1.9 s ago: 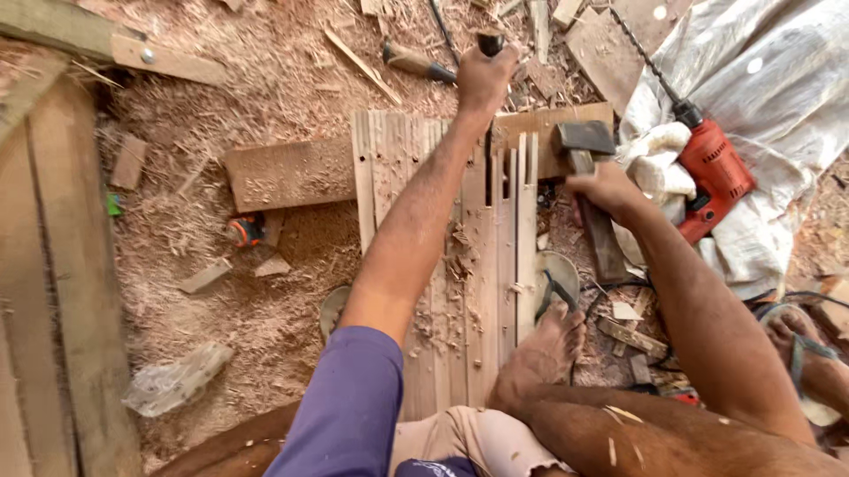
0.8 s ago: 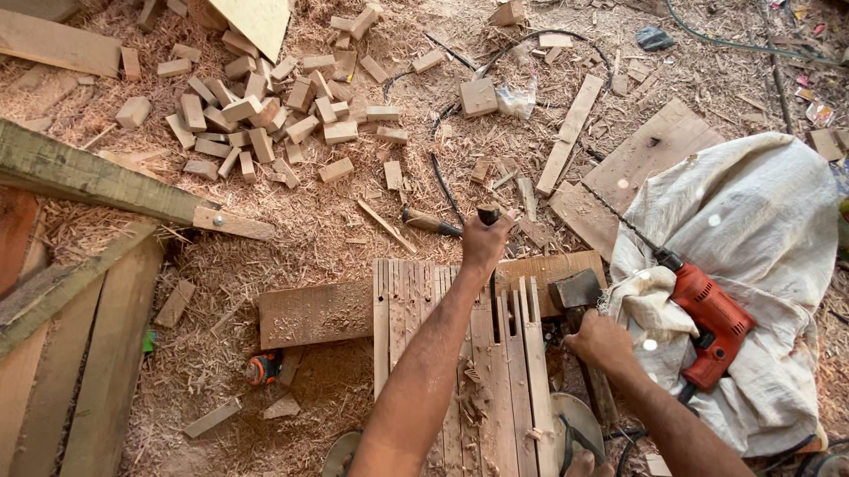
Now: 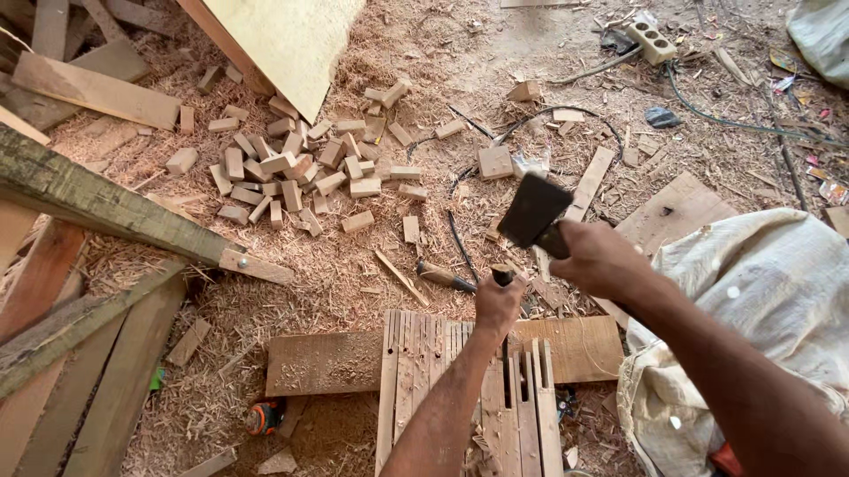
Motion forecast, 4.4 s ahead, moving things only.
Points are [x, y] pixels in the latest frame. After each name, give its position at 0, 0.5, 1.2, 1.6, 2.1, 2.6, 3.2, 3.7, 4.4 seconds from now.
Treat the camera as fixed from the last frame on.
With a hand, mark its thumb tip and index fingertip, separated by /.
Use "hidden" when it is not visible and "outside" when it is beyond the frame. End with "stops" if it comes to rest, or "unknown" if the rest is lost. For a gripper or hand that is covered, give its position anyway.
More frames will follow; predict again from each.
short axe with dark head and wooden handle: [562, 246] [547, 241] [532, 261] [527, 264] [602, 346] [627, 447] [637, 404] [605, 264] [530, 257]
chisel with dark, wood-topped handle: [501, 302] [503, 303] [505, 306] [502, 308] [505, 314] [483, 318] [515, 335] [503, 302] [500, 304]
left hand: [522, 280]/[516, 292] [522, 283]/[520, 296] [524, 279]/[523, 289] [522, 279]/[518, 291] [521, 289]/[520, 300] [503, 282]/[501, 296] [539, 303]/[534, 322] [517, 273]/[518, 285] [516, 279]/[513, 288]
right hand: [556, 273]/[564, 257] [542, 264]/[550, 250] [540, 275]/[544, 260] [534, 279]/[535, 264] [573, 350]/[584, 345] [602, 445]/[612, 446] [605, 405]/[617, 403] [573, 280]/[585, 276] [534, 272]/[536, 263]

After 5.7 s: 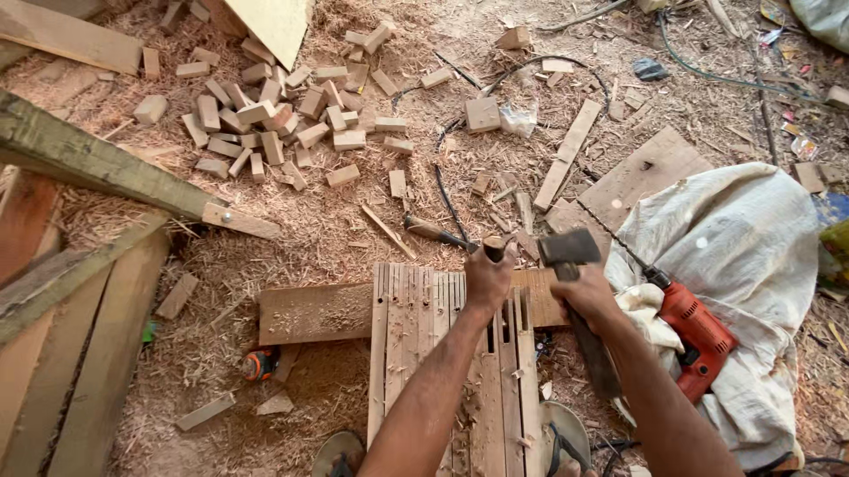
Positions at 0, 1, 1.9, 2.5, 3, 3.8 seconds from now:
short axe with dark head and wooden handle: [578, 295] [566, 338] [570, 360] [570, 360] [595, 294] [591, 354]
chisel with dark, wood-topped handle: [492, 277] [490, 271] [488, 268] [485, 260] [481, 266] [491, 274]
right hand: [549, 291]/[557, 287] [541, 336]/[564, 333] outside [566, 340]/[582, 337] [569, 297]/[577, 282] [572, 355]/[578, 348]

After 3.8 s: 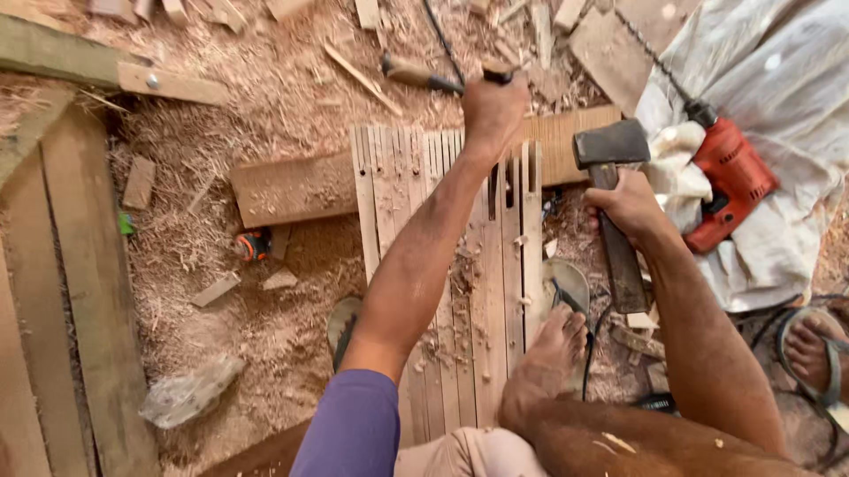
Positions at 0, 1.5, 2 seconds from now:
short axe with dark head and wooden handle: [612, 199] [639, 230] [754, 254]
chisel with dark, wood-topped handle: [495, 110] [498, 205] [504, 177]
left hand: [522, 78]/[521, 91] [537, 184]/[531, 179] [541, 173]/[512, 183]
right hand: [584, 198]/[592, 190] [574, 232]/[589, 203] [603, 202]/[608, 186]

